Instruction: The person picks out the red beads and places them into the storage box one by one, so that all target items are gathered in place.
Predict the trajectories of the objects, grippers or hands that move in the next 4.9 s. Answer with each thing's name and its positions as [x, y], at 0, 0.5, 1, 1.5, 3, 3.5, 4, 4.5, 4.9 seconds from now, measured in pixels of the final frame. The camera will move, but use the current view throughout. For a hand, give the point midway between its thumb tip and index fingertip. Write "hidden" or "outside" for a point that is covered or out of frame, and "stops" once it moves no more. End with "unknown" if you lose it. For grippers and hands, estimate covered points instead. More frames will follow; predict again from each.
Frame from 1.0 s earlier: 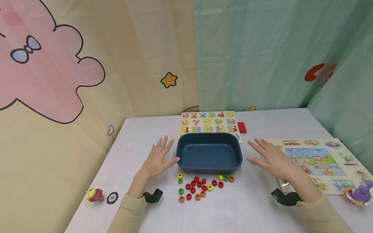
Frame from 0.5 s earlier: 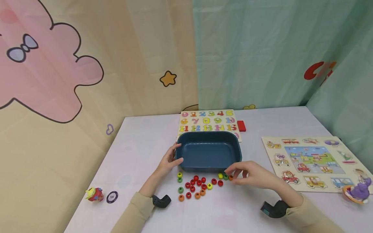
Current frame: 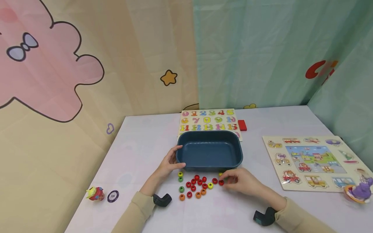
red bead: [221, 183] [221, 182] [212, 169] [193, 140] [188, 148] stops
right hand: [220, 185] [219, 184] [210, 171] [191, 141] [196, 142] [215, 180] [215, 184] [215, 185] [211, 181]

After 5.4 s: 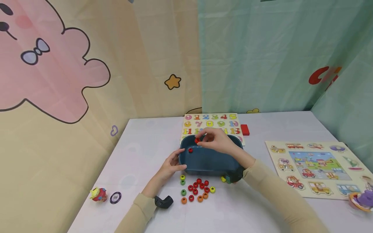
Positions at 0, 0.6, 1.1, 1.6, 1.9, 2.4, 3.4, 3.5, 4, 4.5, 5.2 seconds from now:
red bead: [197, 140] [194, 146] [195, 150] stops
red bead: [206, 183] [206, 183] [206, 183] [206, 183] [206, 183] [206, 183] [208, 185] [207, 183] [202, 143] [198, 143] [198, 149]
right hand: [196, 142] [192, 147] [193, 150] [195, 143] [202, 156] [205, 185] [204, 187] [205, 185] [199, 145] [194, 144] [196, 150]

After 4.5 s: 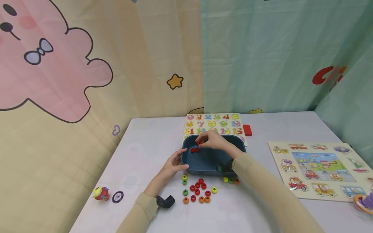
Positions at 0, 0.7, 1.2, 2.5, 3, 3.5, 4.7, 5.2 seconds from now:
red bead: [204, 186] [204, 186] [204, 186] [204, 185] [203, 184] [206, 161] [204, 146] [205, 149]
right hand: [196, 145] [198, 150] [197, 144] [200, 186] [201, 186] [204, 162] [202, 147] [202, 150]

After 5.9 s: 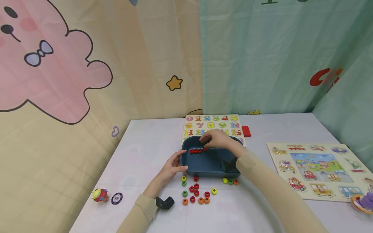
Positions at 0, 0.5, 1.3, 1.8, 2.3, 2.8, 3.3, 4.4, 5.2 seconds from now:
red bead: [207, 194] [207, 194] [207, 194] [207, 192] [208, 155] [207, 147] [208, 149] stops
right hand: [201, 145] [202, 160] [204, 196] [204, 194] [206, 158] [205, 147] [205, 150] [202, 152] [193, 195]

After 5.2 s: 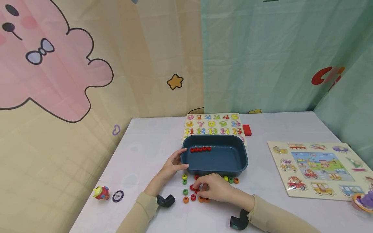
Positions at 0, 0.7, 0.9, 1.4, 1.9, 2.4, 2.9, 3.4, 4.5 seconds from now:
red bead: [197, 192] [197, 188] [197, 176] [193, 148] [192, 152] [191, 157] stops
right hand: [194, 194] [193, 191] [194, 179] [189, 149] [188, 154] [188, 157] [191, 153] [196, 178] [197, 183]

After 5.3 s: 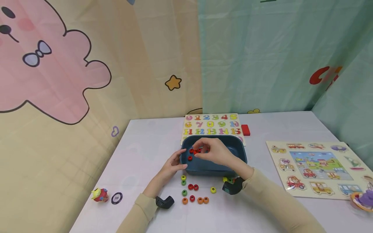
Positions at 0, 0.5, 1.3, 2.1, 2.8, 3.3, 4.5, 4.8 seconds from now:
red bead: [196, 188] [196, 188] [196, 188] [196, 188] [196, 188] [195, 188] [199, 154] [199, 157]
right hand: [193, 153] [189, 150] [190, 157] [194, 171] [193, 190] [193, 190] [197, 154] [197, 157]

